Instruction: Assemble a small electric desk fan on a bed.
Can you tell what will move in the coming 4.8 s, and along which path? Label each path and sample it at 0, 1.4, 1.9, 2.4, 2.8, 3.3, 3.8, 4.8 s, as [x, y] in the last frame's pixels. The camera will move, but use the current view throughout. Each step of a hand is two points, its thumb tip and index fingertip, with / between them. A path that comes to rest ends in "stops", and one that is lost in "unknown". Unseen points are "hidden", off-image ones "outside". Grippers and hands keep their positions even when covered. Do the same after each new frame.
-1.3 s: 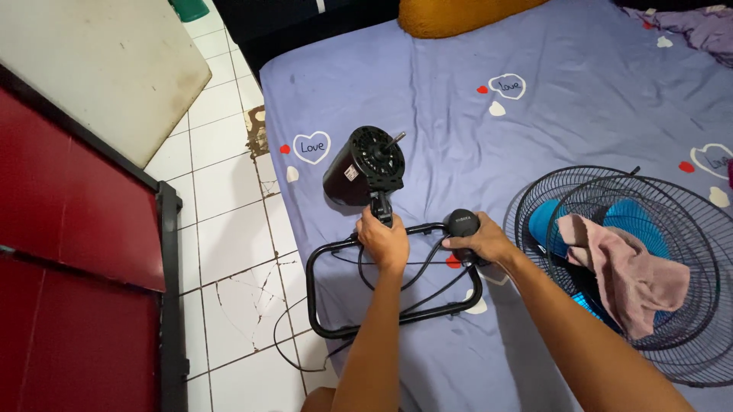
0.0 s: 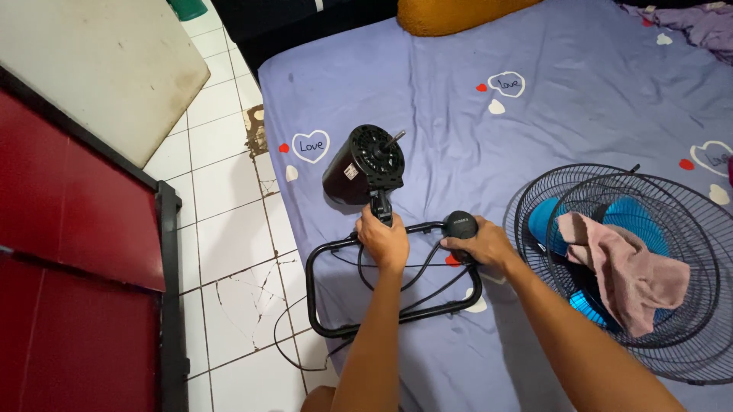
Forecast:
right hand: [443, 244]/[468, 228] [446, 236]/[471, 239] [448, 240]/[464, 244] [453, 250]/[461, 254] [453, 262]/[468, 259] [460, 265]/[479, 252] [449, 252]/[478, 241] [443, 257]/[461, 256]

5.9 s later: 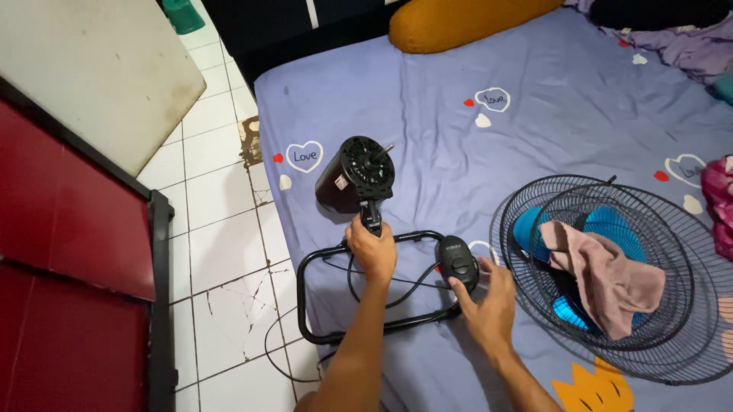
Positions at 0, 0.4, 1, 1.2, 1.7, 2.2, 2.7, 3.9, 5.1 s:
black fan motor with tubular stand and switch: [370, 215] [376, 225] [392, 249] [388, 244] [414, 221] [401, 223] [407, 241] [406, 236] [404, 244]
pale pink cloth: [604, 276] [604, 276] [604, 276] [604, 276] [604, 276] [604, 276] [604, 276] [469, 148] [458, 192]
black wire rear fan grille: [628, 283] [628, 283] [628, 283] [628, 283] [628, 283] [628, 283] [628, 283] [628, 283] [601, 275]
left hand: [384, 221]/[364, 212] [398, 230]/[374, 223] [339, 209]/[306, 178] [381, 195]/[337, 157] [397, 176]/[361, 120] [402, 138]/[385, 116] [399, 151]/[401, 139] [397, 143]/[401, 135] [391, 147]/[395, 139]
right hand: [453, 281]/[484, 258] [388, 233]/[440, 164] [371, 239]/[421, 181] [380, 227]/[426, 176] [416, 206]/[452, 151] [418, 189]/[425, 146] [494, 221]/[495, 201] [482, 145]/[480, 130] [678, 281]/[686, 272]

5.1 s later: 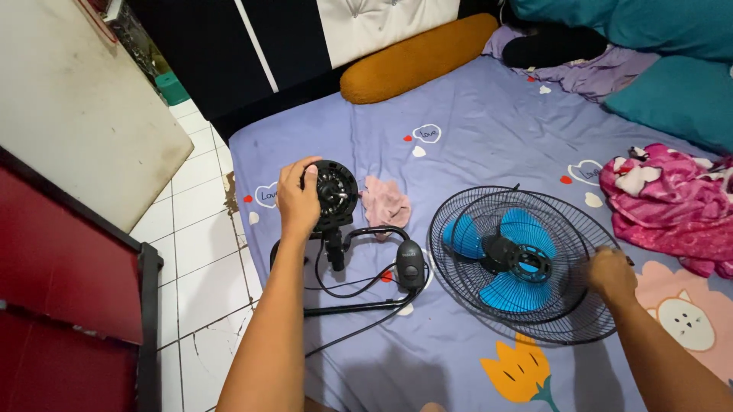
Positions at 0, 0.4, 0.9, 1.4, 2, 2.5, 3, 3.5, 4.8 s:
black wire rear fan grille: [530, 264] [532, 268] [533, 271] [519, 226] [422, 194] [417, 199] [424, 201] [373, 205] [335, 192]
left hand: [311, 165]/[316, 160] [311, 167]/[316, 159] [311, 168]/[317, 160] [306, 174]/[314, 161] [299, 178]/[307, 164] [299, 180]/[307, 165] [302, 179]/[310, 163] [302, 180]/[309, 164] [314, 195]/[315, 172]
right hand: [589, 260]/[596, 253] [577, 270]/[594, 260] [625, 273]/[635, 287] [622, 227]/[613, 238] [515, 194]/[508, 197] [507, 203]/[499, 204] [510, 210]/[505, 211] [464, 209]/[458, 208] [443, 185]/[395, 186]

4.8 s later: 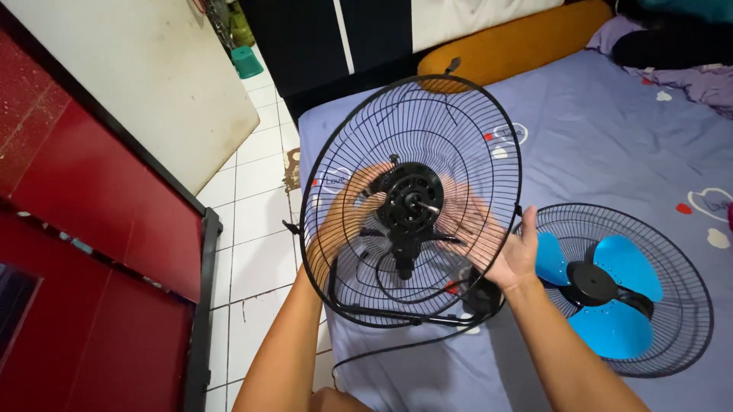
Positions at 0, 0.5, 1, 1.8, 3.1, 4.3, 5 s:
black fan motor with tubular stand and switch: [403, 250] [406, 248] [408, 244] [431, 225] [392, 214] [415, 204] [395, 208]
black wire rear fan grille: [413, 200] [413, 204] [413, 194] [445, 177] [441, 245] [454, 252] [444, 264]
left hand: [384, 197]/[387, 171] [389, 199]/[390, 173] [380, 223]/[369, 186] [446, 245]/[426, 205] [384, 216]/[400, 201] [406, 209]/[401, 227] [346, 276]/[362, 273]
right hand: [532, 205]/[471, 197] [507, 212]/[462, 206] [503, 198]/[459, 189] [478, 221]/[457, 216] [513, 303]/[498, 280] [525, 298]/[515, 288] [525, 314]/[521, 298]

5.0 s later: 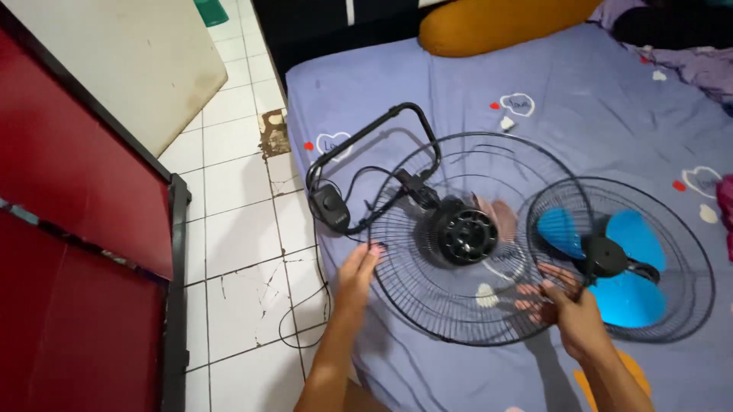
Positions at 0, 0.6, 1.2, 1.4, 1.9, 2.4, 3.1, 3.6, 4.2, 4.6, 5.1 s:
black wire rear fan grille: [468, 236] [465, 226] [466, 214] [466, 213] [466, 214] [469, 210] [464, 207] [465, 209] [469, 212] [465, 217] [465, 218]
left hand: [368, 248]/[380, 244] [468, 236]/[457, 221] [474, 221]/[457, 208] [462, 224]/[443, 204] [457, 226]/[440, 203] [459, 226]/[452, 197] [452, 227]/[442, 201] [453, 228]/[440, 204] [467, 229]/[455, 200] stops
right hand: [546, 283]/[540, 268] [536, 258]/[528, 251] [534, 241]/[525, 239] [537, 240]/[528, 240] [541, 228]/[534, 230] [547, 213]/[541, 216] [533, 169]/[535, 175] [526, 159]/[529, 167] [564, 169]/[569, 164] [556, 272]/[555, 275] [557, 275]/[560, 282]

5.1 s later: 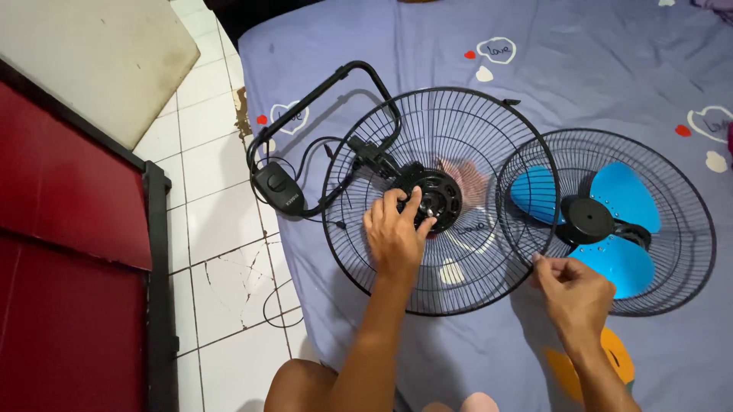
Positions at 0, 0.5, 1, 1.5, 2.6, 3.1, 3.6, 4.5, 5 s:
left hand: [434, 220]/[417, 189] [432, 219]/[413, 187] [428, 210]/[424, 195] [422, 185]/[423, 182] [423, 196]/[417, 182] [428, 201]/[419, 180] [421, 215]/[422, 173] [415, 221]/[417, 179] [418, 228]/[410, 183]
right hand: [538, 259]/[544, 266] [522, 248]/[523, 241] [528, 228]/[524, 228] [514, 252]/[512, 240] [525, 252]/[521, 240] [518, 261]/[515, 248] [505, 264]/[502, 261] [455, 230]/[481, 189] [452, 231]/[473, 177]

